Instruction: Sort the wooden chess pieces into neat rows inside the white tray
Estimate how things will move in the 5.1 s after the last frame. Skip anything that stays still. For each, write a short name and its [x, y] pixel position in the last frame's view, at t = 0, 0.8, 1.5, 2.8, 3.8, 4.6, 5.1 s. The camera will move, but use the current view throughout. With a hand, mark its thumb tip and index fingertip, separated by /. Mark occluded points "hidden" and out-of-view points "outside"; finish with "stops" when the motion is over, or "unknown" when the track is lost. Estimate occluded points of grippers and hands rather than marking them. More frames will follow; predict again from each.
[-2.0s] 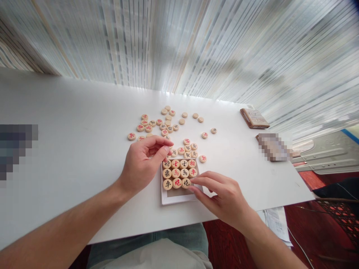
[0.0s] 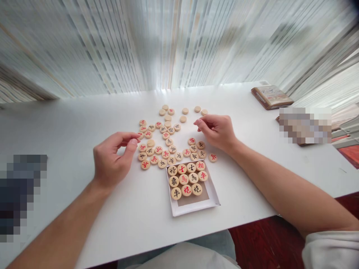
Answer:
round wooden chess piece with red 兵: [187, 152] [187, 152] [187, 152] [185, 150] [178, 151] stops
left hand: [133, 140]/[137, 138] [135, 141]/[141, 141] [137, 144]/[142, 144] [138, 145]/[143, 144] [180, 151]/[182, 147] [179, 159]/[185, 147] [181, 160]/[181, 149]

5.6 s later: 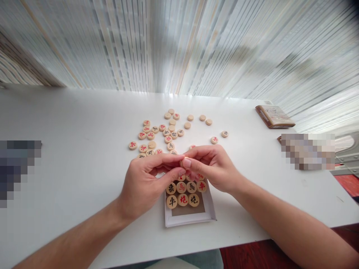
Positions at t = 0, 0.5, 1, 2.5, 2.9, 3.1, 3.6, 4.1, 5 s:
round wooden chess piece with red 兵: [183, 163] [182, 163] [183, 165] [183, 161] [181, 162] [180, 161] [179, 156] stops
left hand: [185, 170]/[188, 158] [180, 164]/[184, 159] [184, 169]/[192, 160] [185, 169]/[187, 156] [180, 164]/[182, 157] [177, 159]/[180, 155] [180, 160]/[180, 152] [178, 156]/[183, 152] [181, 161]/[181, 150]
right hand: [180, 170]/[177, 167] [177, 184]/[174, 161] [178, 174]/[186, 169] [183, 170]/[181, 165] [176, 181]/[181, 161] [178, 177]/[183, 158] [182, 161]/[180, 152] [178, 173]/[182, 156] [177, 175]/[183, 156]

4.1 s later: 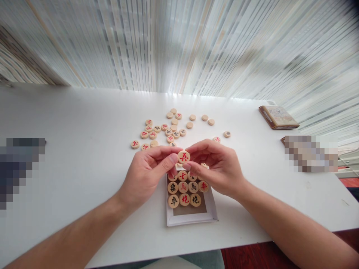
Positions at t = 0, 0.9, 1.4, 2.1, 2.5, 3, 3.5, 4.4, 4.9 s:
left hand: [181, 155]/[185, 152] [184, 160]/[184, 149] [184, 161]/[183, 150] [191, 170]/[185, 156] [187, 166]/[184, 153] [187, 167]/[184, 156] [183, 160]/[184, 155] [188, 170]/[189, 159] [187, 170]/[183, 158]
right hand: [181, 172]/[185, 155] [180, 174]/[186, 156] [182, 167]/[186, 156] [184, 170]/[183, 160] [185, 167]/[184, 159] [180, 168]/[184, 159] [179, 177]/[184, 159] [185, 162]/[188, 165] [184, 174]/[184, 159]

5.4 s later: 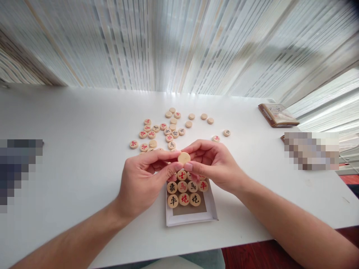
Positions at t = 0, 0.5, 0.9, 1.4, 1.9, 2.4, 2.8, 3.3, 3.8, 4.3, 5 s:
round wooden chess piece with red 兵: [184, 158] [184, 159] [186, 161] [185, 161] [181, 157] [180, 158] [180, 158] [180, 157] [181, 158] [182, 159] [200, 193]
left hand: [185, 168]/[182, 155] [184, 166]/[184, 154] [185, 168]/[188, 157] [183, 166]/[187, 156] [178, 155]/[179, 153] [182, 158]/[177, 149] [186, 167]/[174, 147] [185, 164]/[171, 146] [184, 159]/[180, 148] [183, 157]/[183, 150] [189, 170]/[189, 159]
right hand: [183, 175]/[183, 158] [184, 177]/[186, 160] [182, 170]/[189, 161] [183, 165]/[188, 163] [180, 169]/[180, 159] [181, 166]/[174, 154] [182, 167]/[181, 158] [183, 165]/[183, 156] [183, 164]/[178, 156] [181, 166]/[181, 158] [201, 198]/[199, 191]

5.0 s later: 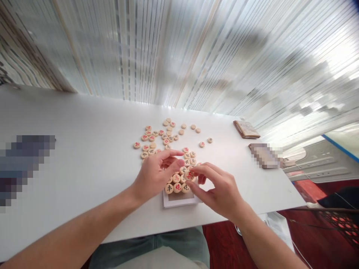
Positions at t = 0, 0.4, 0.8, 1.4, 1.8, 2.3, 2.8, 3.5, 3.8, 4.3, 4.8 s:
round wooden chess piece with red 兵: [191, 176] [196, 188] [193, 189] stops
round wooden chess piece with red 兵: hidden [201, 165] [201, 165] [201, 165] [201, 165] [199, 165] [176, 146] [177, 153] stops
left hand: [184, 160]/[183, 155] [174, 153]/[176, 155] [174, 155]/[176, 157] [175, 155]/[177, 157] [165, 143]/[167, 144] [160, 141]/[162, 142] [172, 146]/[173, 148] [175, 152]/[178, 151] [175, 155]/[178, 151] [179, 158]/[180, 151] [178, 154]/[178, 147]
right hand: [191, 182]/[190, 176] [197, 194]/[195, 189] [195, 193]/[194, 190] [196, 192]/[192, 190] [209, 160]/[209, 159] [201, 166]/[201, 167] [170, 152]/[177, 146] [173, 154]/[178, 153] [173, 154]/[178, 155] [177, 152]/[178, 156] [177, 154]/[177, 150]

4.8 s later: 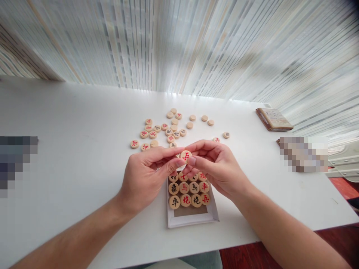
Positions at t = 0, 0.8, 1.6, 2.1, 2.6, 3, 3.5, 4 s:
round wooden chess piece with red 兵: [186, 157] [187, 164] [187, 165] [191, 167] [188, 165] [186, 156] [189, 163] [186, 156]
left hand: [185, 160]/[185, 149] [189, 169]/[191, 160] [187, 170]/[194, 160] [186, 172]/[195, 164] [189, 171]/[194, 161] [184, 166]/[189, 149] [186, 168]/[200, 160] [182, 166]/[185, 156]
right hand: [184, 162]/[184, 153] [182, 170]/[188, 165] [183, 170]/[187, 164] [183, 188]/[191, 167] [185, 164]/[189, 168] [186, 167]/[187, 153] [184, 171]/[193, 162] [189, 159]/[187, 148]

